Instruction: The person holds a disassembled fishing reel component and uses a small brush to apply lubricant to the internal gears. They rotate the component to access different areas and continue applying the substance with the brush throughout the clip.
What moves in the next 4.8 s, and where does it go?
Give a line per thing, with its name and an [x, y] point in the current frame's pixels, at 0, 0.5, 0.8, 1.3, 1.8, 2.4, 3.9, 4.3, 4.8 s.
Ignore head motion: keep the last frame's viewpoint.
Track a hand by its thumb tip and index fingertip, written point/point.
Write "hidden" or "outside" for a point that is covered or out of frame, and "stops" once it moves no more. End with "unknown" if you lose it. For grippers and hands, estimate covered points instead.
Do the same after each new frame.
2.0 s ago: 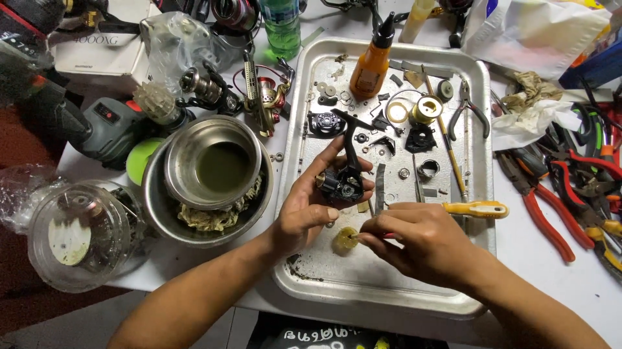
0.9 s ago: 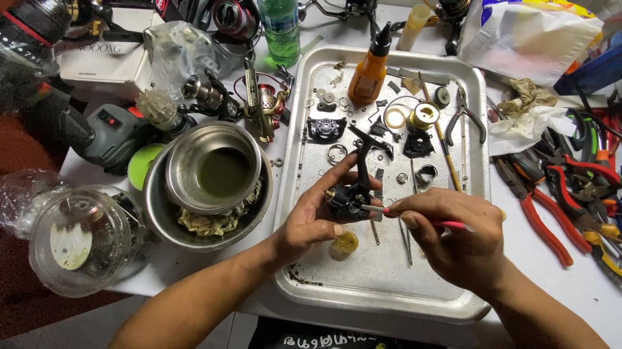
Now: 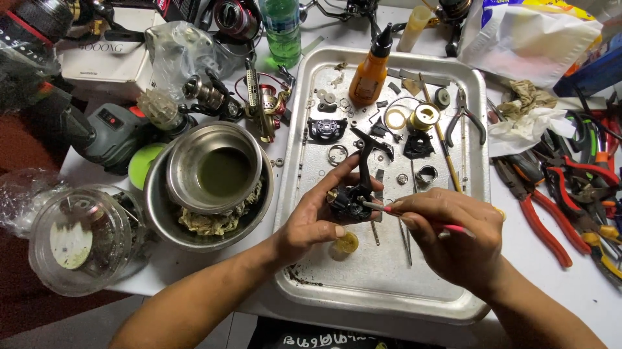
small pink-handled brush: [415, 216] [413, 219] [416, 219] [410, 222] [398, 235] [409, 231] [409, 226] [415, 224] [407, 228]
right hand: [404, 219]/[397, 209] [402, 221]/[395, 212] [408, 220]/[401, 215] [397, 222]/[395, 216] [379, 239]/[384, 225] [394, 236]/[401, 220] [396, 229]/[399, 219] [403, 227]/[404, 214] [393, 234]/[396, 220]

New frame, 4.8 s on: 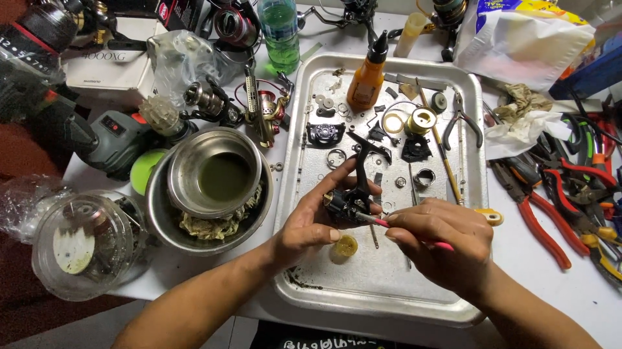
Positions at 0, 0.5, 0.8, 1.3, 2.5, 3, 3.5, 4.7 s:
black fishing reel body: [349, 204] [350, 203] [350, 204] [350, 203] [315, 169] [326, 180] [330, 182] [317, 173]
small pink-handled brush: [403, 231] [404, 231] [404, 233] [407, 228] [403, 233] [391, 256] [389, 262] [390, 266]
left hand: [339, 234]/[356, 160] [339, 235]/[358, 161] [338, 235]/[358, 162] [339, 237]/[357, 164] [310, 182]/[308, 129] [316, 191]/[319, 138] [321, 196]/[325, 139] [299, 171]/[316, 129]
right hand: [390, 236]/[393, 223] [389, 236]/[392, 225] [391, 236]/[393, 227] [396, 234]/[396, 221] [406, 243]/[385, 232] [397, 272]/[387, 250] [382, 268]/[389, 260] [460, 160]/[461, 150]

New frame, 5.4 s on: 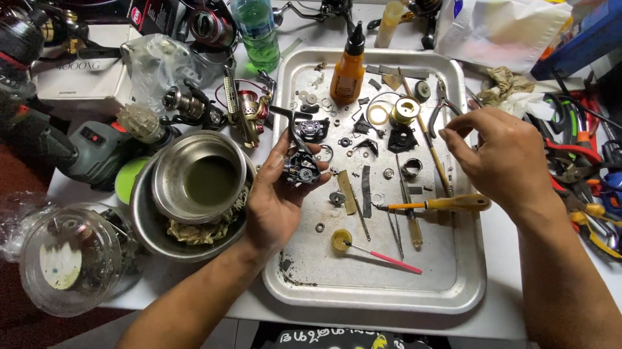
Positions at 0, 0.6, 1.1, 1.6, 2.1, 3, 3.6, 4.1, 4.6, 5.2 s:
black fishing reel body: [300, 168] [293, 165] [298, 174] [300, 184] [306, 196] [332, 217] [338, 221] [335, 219] [328, 210] [334, 219]
small gray metal reel part: [333, 173] [333, 173] [333, 173] [343, 165] [353, 156] [379, 207] [362, 220] [361, 218] [371, 214] [352, 219]
left hand: [279, 161]/[295, 129] [272, 156]/[282, 121] [277, 167]/[293, 126] [273, 165]/[300, 130] [280, 170]/[317, 135] [335, 203]/[359, 196] [359, 231]/[370, 215] [358, 228]/[365, 216] [345, 203]/[356, 210] [341, 216]/[358, 210]
right hand: [444, 133]/[451, 128] [419, 152]/[425, 149] [340, 177]/[345, 159] [336, 180]/[336, 165] [361, 162]/[361, 156] [388, 214]/[386, 201] [368, 221]/[366, 212] [368, 219]/[372, 209] [376, 223]/[379, 205] [358, 230]/[357, 208]

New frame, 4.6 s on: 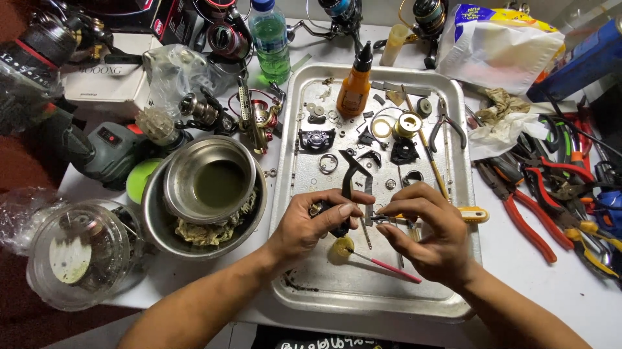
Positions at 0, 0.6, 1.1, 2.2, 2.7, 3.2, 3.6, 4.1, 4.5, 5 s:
black fishing reel body: [334, 215] [340, 224] [342, 230] [327, 208] [332, 214] [335, 213] [336, 216] [316, 203] stops
small pink-handled brush: [384, 266] [384, 266] [384, 266] [384, 266] [384, 266] [384, 266] [384, 266] [382, 264] [386, 247] [385, 238]
small gray metal reel part: [376, 219] [358, 223] [356, 223] hidden hidden [342, 198] [346, 206] [326, 185] [322, 183] [330, 184]
left hand: [351, 208]/[361, 216] [347, 221]/[362, 216] [348, 221]/[362, 221] [316, 183]/[353, 186] [337, 199]/[353, 205] [335, 203]/[348, 198] [339, 210]/[352, 203] [320, 196]/[336, 182] [315, 192]/[328, 179] [323, 190]/[333, 175]
right hand: [380, 229]/[383, 212] [362, 234]/[363, 214] [361, 233]/[359, 209] [331, 230]/[337, 228] [350, 196]/[348, 192] [362, 193]/[343, 191] [355, 200]/[348, 199] [374, 270]/[386, 258] [381, 255]/[372, 233] [381, 248]/[373, 243]

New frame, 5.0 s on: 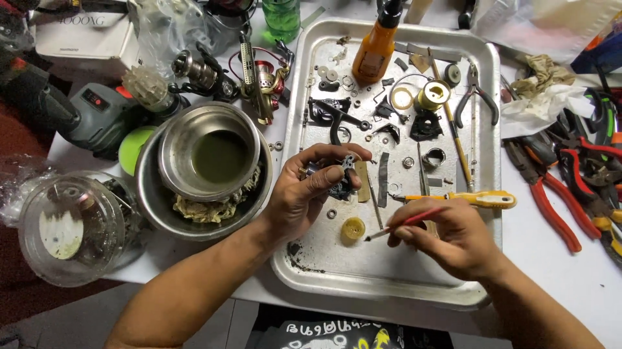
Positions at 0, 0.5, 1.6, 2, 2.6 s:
black fishing reel body: [332, 180] [336, 182] [341, 184] [342, 185] [348, 194]
small pink-handled brush: [405, 223] [393, 232] [398, 232] [463, 225] [455, 187]
small gray metal reel part: [348, 162] [353, 166] [358, 171] [358, 177] [361, 188]
left hand: [339, 168]/[350, 150] [345, 174]/[358, 154] [347, 182]/[358, 166] [349, 185]/[361, 173] [352, 196]/[366, 186]
right hand: [400, 234]/[391, 228] [374, 235]/[363, 231] [377, 236]/[369, 226] [440, 224]/[435, 216] [437, 193]/[426, 182]

